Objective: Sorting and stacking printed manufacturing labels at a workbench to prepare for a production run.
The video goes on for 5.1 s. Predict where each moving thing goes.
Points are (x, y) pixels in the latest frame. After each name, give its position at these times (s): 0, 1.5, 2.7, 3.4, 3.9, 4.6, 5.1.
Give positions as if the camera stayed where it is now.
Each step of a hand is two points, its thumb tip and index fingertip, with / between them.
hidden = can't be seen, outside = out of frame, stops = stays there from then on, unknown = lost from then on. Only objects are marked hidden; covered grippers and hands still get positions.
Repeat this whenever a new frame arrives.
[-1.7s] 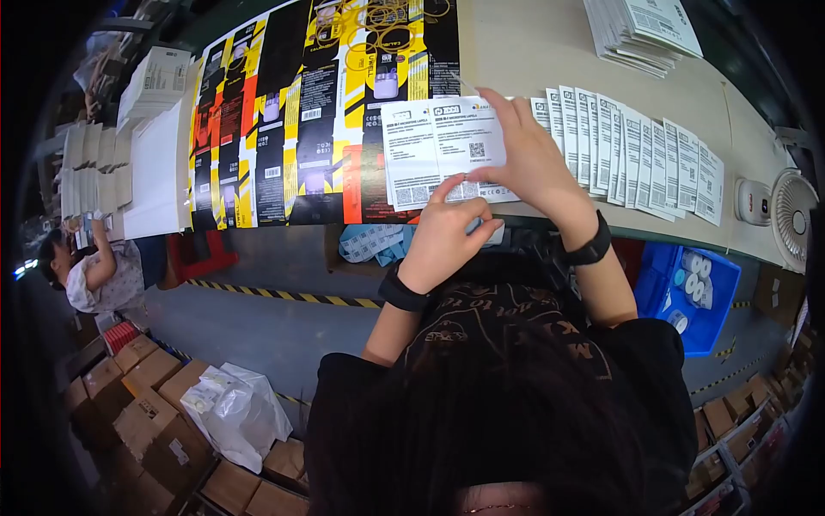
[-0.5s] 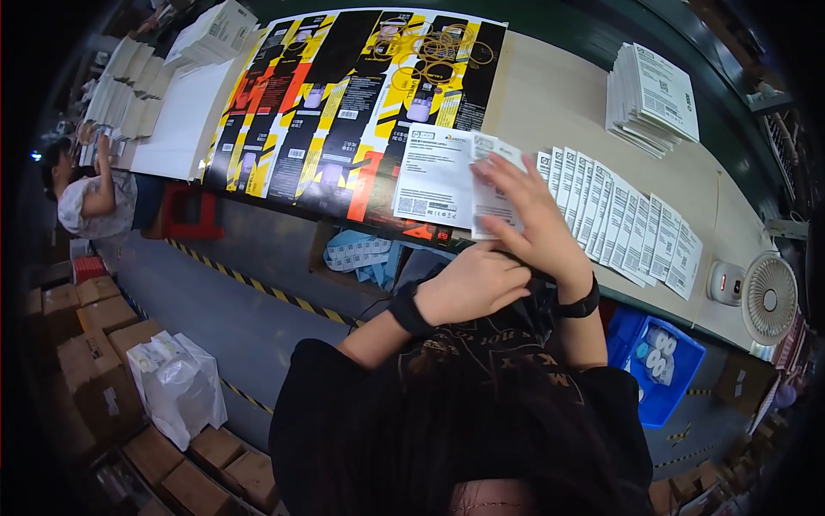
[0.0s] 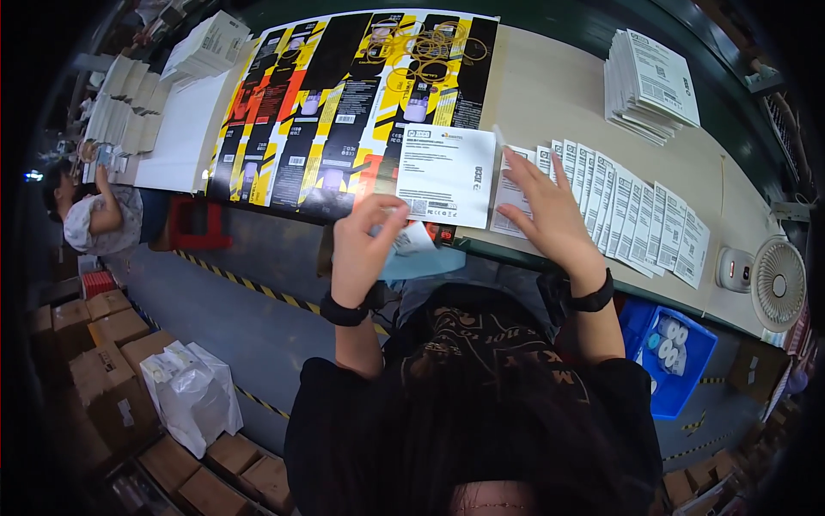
QR sticker strip with blue backing: (412, 240) (485, 244) hidden hidden (474, 264) (479, 249) (490, 254)
white printed card: (446, 175) (446, 175) (446, 175) (446, 175) (518, 180) (572, 175) (572, 175)
QR code sticker: hidden (557, 180) (511, 181) (508, 181) (509, 180) (575, 184) (575, 184)
left hand: (410, 216)/(403, 207) (495, 233)/(484, 181) (495, 262)/(484, 195) (491, 260)/(483, 194) (485, 257)/(460, 190) (480, 232)/(469, 176) (496, 242)/(489, 236)
right hand: (503, 204)/(507, 151) (562, 218)/(571, 183) (521, 179)/(522, 182) (522, 177)/(547, 185) (552, 188)/(569, 164) (508, 268)/(505, 238) (513, 242)/(515, 238)

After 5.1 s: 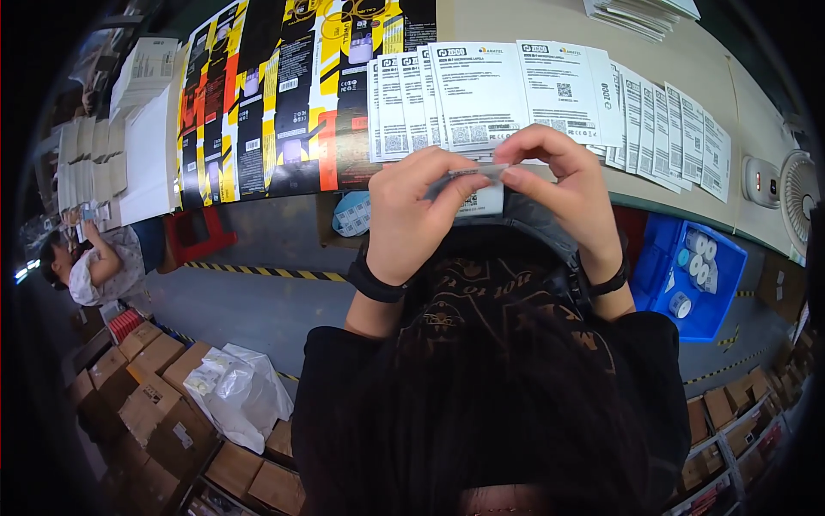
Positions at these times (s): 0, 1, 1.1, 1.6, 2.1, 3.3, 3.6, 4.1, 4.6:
QR sticker strip with blue backing: (477, 193) (494, 185) (493, 185) (501, 191) (501, 192) (501, 197) (499, 208) stops
white printed card: (480, 97) (480, 97) (480, 97) (480, 97) (480, 97) (479, 97) (554, 82) (576, 71) (576, 71)
QR code sticker: (482, 170) (509, 68) (515, 66) (534, 23) (528, 30) (522, 48) (485, 95) stops
QR code sticker: hidden (488, 154) (490, 153) (493, 97) (488, 101) (485, 97) (559, 87) (576, 70) (576, 70)
left hand: (482, 177)/(472, 172) (493, 174)/(474, 165) (494, 173)/(474, 167) (506, 187)/(489, 187) (504, 188)/(490, 187) (501, 195)/(486, 196) (491, 208)/(481, 205) (488, 208)/(478, 206) (488, 208)/(475, 209)
right hand: (503, 174)/(504, 168) (507, 162)/(524, 86) (512, 154)/(532, 83) (510, 92)/(540, 42) (507, 98)/(537, 45) (513, 88)/(538, 48) (498, 125)/(501, 65) (507, 149)/(498, 95) (504, 90)/(505, 90)

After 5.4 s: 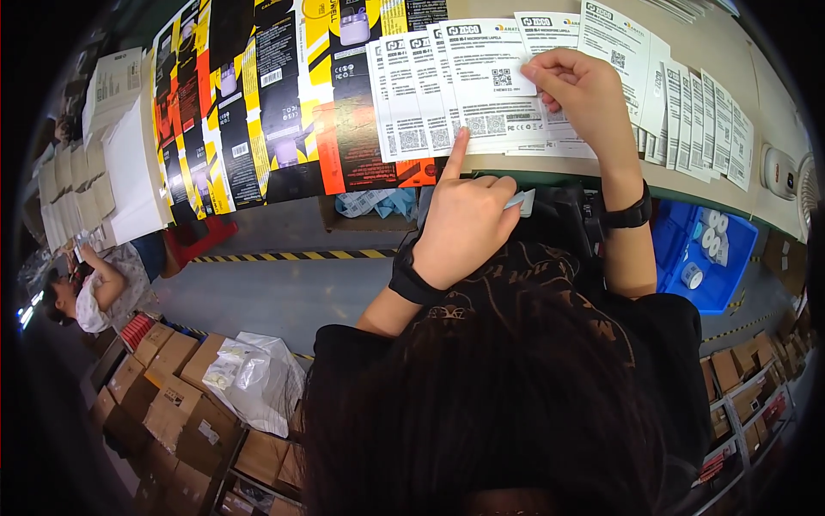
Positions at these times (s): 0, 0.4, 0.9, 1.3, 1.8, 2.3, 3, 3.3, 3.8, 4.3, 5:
QR sticker strip with blue backing: (522, 201) (522, 202) (522, 202) (520, 201) (522, 200) (522, 208) (497, 185) (504, 185) (503, 184) (500, 180) (507, 207)
white printed card: (492, 77) (492, 77) (492, 77) (492, 77) (494, 77) (564, 54) stops
QR code sticker: (507, 79) (507, 80) (504, 80) (502, 81) (501, 80) (589, 73) (589, 73) (589, 73) hidden hidden hidden
QR code sticker: hidden hidden hidden hidden hidden hidden (524, 173) (510, 165) (577, 45) (510, 97) (598, 64)
QR code sticker: hidden hidden hidden hidden hidden hidden hidden hidden hidden (516, 174) (558, 115)
left hand: (513, 203)/(502, 202) (513, 204)/(501, 204) (510, 201)/(499, 202) (510, 200)/(499, 201) (515, 199)/(500, 201) (519, 206)/(504, 205) (507, 178)/(494, 155) (515, 183)/(512, 141) (514, 186)/(503, 171) (508, 174)/(513, 139) (514, 190)/(494, 186)
right hand: (524, 71)/(525, 69) (524, 71)/(526, 71) (512, 75)/(533, 79) (510, 69)/(557, 79) (530, 98)/(563, 84) (478, 145)/(449, 91) (541, 193)/(533, 171) (537, 170)/(538, 156) (580, 137)/(602, 72) (534, 182)/(533, 112) (578, 117)/(605, 51)

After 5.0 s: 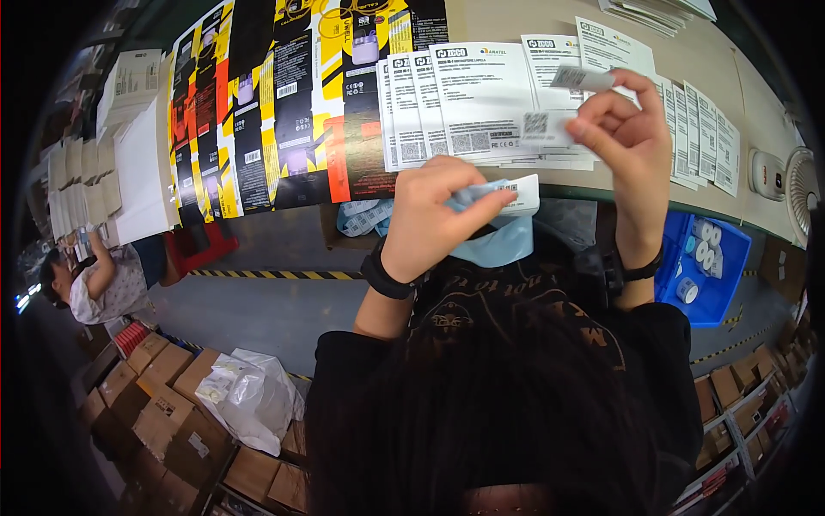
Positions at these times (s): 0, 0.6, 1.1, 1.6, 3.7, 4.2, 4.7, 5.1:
QR sticker strip with blue backing: (500, 213) (502, 222) (505, 226) (507, 229) hidden (498, 228) stops
QR code sticker: (580, 79) (516, 30) (515, 32) (514, 33) (472, 111) stops
QR code sticker: (545, 126) (492, 102) (491, 103) (489, 103) (584, 89) stops
right hand: (562, 127)/(586, 67) (509, 93)/(528, 43) unknown

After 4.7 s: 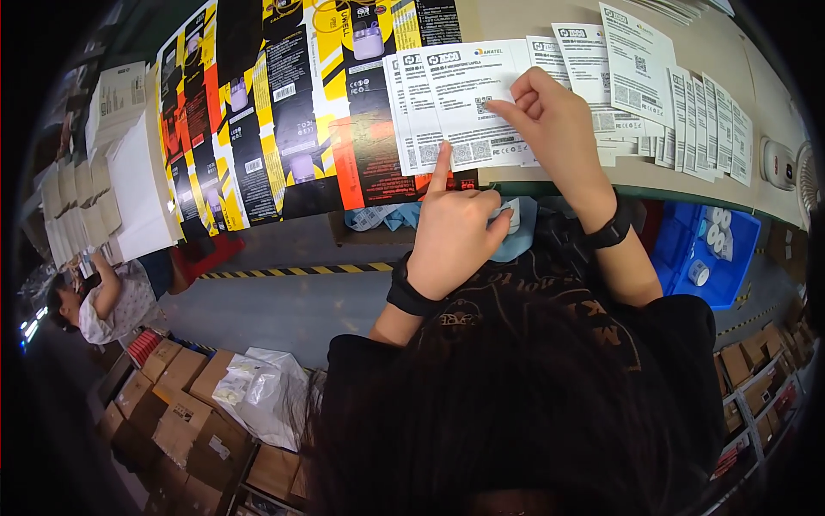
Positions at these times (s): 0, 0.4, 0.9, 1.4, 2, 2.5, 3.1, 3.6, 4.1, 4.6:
QR sticker strip with blue backing: (518, 227) (520, 226) (513, 235) (511, 236) (412, 243) (289, 305) (490, 241) (499, 233) (500, 246) (507, 249)
white printed card: (480, 99) (480, 99) (484, 99) (485, 95) (525, 87) stops
QR code sticker: hidden hidden hidden hidden hidden hidden (502, 209) (532, 145) (497, 115) (534, 114)
left hand: (507, 211)/(491, 213) (507, 209)/(490, 213) (505, 214)/(487, 213) (503, 210)/(486, 211) (369, 236)/(370, 248) (234, 345)/(247, 335) (498, 224)/(483, 207) (511, 214)/(501, 199) (501, 200)/(494, 194) (521, 207)/(498, 208)
right hand: (492, 102)/(514, 101) (492, 96)/(528, 90) (464, 152)/(442, 118) (462, 168)/(430, 117) (520, 262)/(495, 219) (494, 263)/(470, 225) (511, 220)/(513, 204) (544, 169)/(550, 144) (518, 208)/(515, 136) (540, 185)/(554, 115)

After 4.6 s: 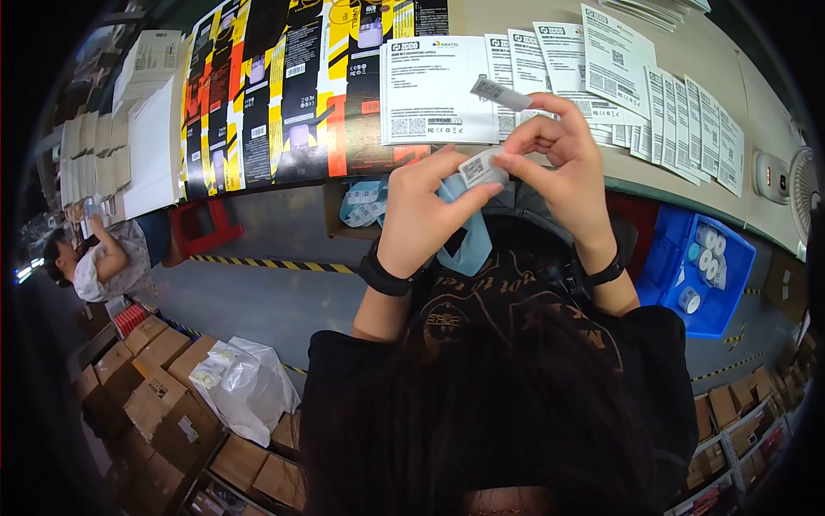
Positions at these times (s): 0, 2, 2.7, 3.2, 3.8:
QR sticker strip with blue backing: (469, 219) hidden (469, 190) (437, 206) (440, 213)
white printed card: (441, 89) (441, 89) (446, 96) (453, 86) (500, 59)
QR code sticker: (498, 93) (460, 44) (468, 2) (362, 92) (481, 92)
QR code sticker: (481, 168) (444, 98) (443, 96) (435, 90) hidden
right hand: (502, 157)/(517, 95) (460, 91)/(476, 53) (463, 89)/(479, 22) (412, 152)/(373, 98) (485, 114)/(486, 84)

